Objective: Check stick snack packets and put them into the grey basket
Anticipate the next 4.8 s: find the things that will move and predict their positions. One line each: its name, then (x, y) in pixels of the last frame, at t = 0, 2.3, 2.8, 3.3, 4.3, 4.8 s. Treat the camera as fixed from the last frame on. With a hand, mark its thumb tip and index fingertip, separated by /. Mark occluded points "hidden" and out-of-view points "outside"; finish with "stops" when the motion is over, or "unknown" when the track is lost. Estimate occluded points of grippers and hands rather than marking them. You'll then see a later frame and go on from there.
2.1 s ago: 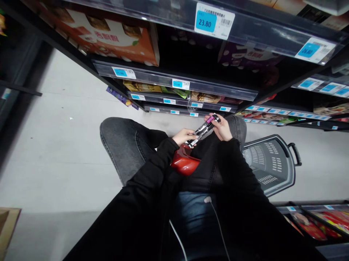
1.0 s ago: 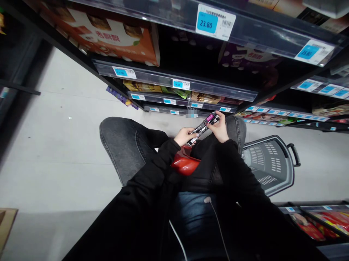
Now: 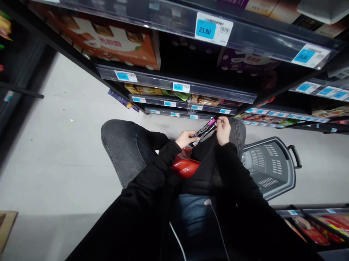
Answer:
black and purple stick snack packet: (204, 131) hidden (243, 165) hidden hidden hidden
left hand: (202, 139)/(199, 139) (187, 147)/(186, 143) (186, 146)/(184, 144) (187, 145)/(185, 143) stops

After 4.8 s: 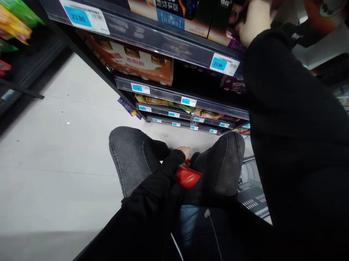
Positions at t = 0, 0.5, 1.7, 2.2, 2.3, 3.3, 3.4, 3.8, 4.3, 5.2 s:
black and purple stick snack packet: (238, 22) hidden (209, 134) (207, 135) (207, 135) (207, 137) (206, 137) (206, 136) (203, 136) (202, 135)
left hand: (190, 154)/(188, 152) (192, 154)/(190, 151) (198, 138)/(196, 128) (199, 138)/(197, 131) (199, 138)/(197, 131) (196, 135)/(196, 135) (196, 135)/(196, 135) (195, 134)/(195, 133) (198, 138)/(197, 131) (196, 133)/(195, 132)

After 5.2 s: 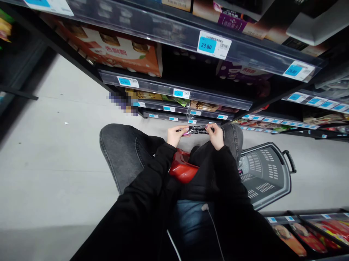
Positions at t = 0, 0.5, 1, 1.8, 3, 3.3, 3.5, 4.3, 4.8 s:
black and purple stick snack packet: (196, 130) (195, 131) (195, 134) (193, 134) (193, 144) (195, 138) stops
left hand: (189, 128)/(189, 127) (190, 129)/(188, 129) (192, 131)/(191, 130) (192, 134)/(190, 124) (192, 149)/(192, 148) (193, 145)/(191, 144) (195, 145)/(192, 143) (198, 147)/(194, 145) (199, 144)/(193, 145)
right hand: (206, 126)/(206, 129) (201, 131)/(200, 131) (201, 131)/(201, 133) (199, 134)/(200, 136) (199, 140)/(200, 134) (201, 135)/(202, 131) (201, 132)/(203, 132) (207, 125)/(207, 132) (197, 135)/(203, 123)

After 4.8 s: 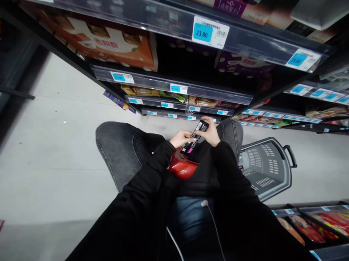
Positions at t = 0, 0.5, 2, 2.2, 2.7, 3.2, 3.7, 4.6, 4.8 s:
black and purple stick snack packet: (195, 137) (194, 138) (183, 125) (183, 124) (186, 122) (195, 124) (194, 131) stops
left hand: (197, 141)/(191, 142) (198, 139)/(192, 141) (182, 121)/(181, 121) (178, 119)/(179, 121) (172, 116)/(169, 117) (186, 131)/(183, 125) (194, 139)/(192, 138) stops
right hand: (195, 131)/(202, 119) (195, 130)/(200, 132) (188, 136)/(189, 135) (188, 136)/(190, 135) (195, 129)/(198, 127) (209, 119)/(210, 121) (198, 128)/(200, 124) (205, 121)/(203, 122) (199, 126)/(201, 122)

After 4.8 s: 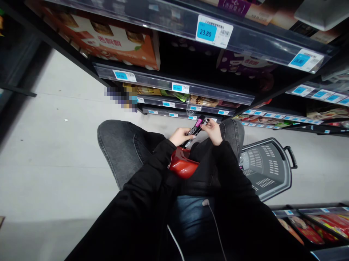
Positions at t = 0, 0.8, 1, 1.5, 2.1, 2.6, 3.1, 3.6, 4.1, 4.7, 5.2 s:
black and purple stick snack packet: (195, 130) (196, 131) (197, 131) (199, 130) (201, 124) (201, 123) (203, 123) (201, 121) (198, 125) (200, 131) (200, 132)
left hand: (196, 137)/(193, 137) (199, 137)/(197, 136) (199, 141)/(199, 136) (198, 143)/(198, 136) (194, 132)/(192, 128) (192, 129)/(192, 123) (192, 130)/(193, 123) (187, 126)/(186, 120) (182, 124)/(186, 125) (190, 142)/(190, 137) (191, 144)/(191, 140)
right hand: (201, 125)/(202, 122) (201, 123)/(202, 124) (204, 122)/(204, 123) (206, 122)/(208, 123) (217, 118)/(217, 120) (222, 117)/(220, 121) (223, 117)/(222, 121) (218, 117)/(219, 118) (217, 118)/(214, 119) (212, 120)/(212, 118) (214, 119)/(213, 118)

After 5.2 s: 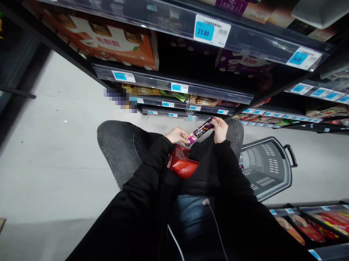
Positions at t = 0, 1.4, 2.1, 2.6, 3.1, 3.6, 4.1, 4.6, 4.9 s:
black and purple stick snack packet: (200, 132) (194, 137) (193, 135) (194, 139) (193, 140) (194, 134) (195, 130) stops
left hand: (190, 144)/(190, 140) (197, 137)/(196, 139) (195, 136)/(195, 134) (198, 138)/(195, 140) (196, 140)/(195, 140) (195, 138)/(190, 139) (193, 128)/(199, 138) (196, 134)/(194, 135) (196, 134)/(194, 134)
right hand: (213, 119)/(213, 118) (203, 122)/(204, 123) (198, 124)/(200, 124) (198, 125)/(201, 124) (194, 128)/(199, 126) (197, 124)/(202, 122) (206, 121)/(206, 120) (205, 121)/(205, 117) (200, 125)/(205, 115)

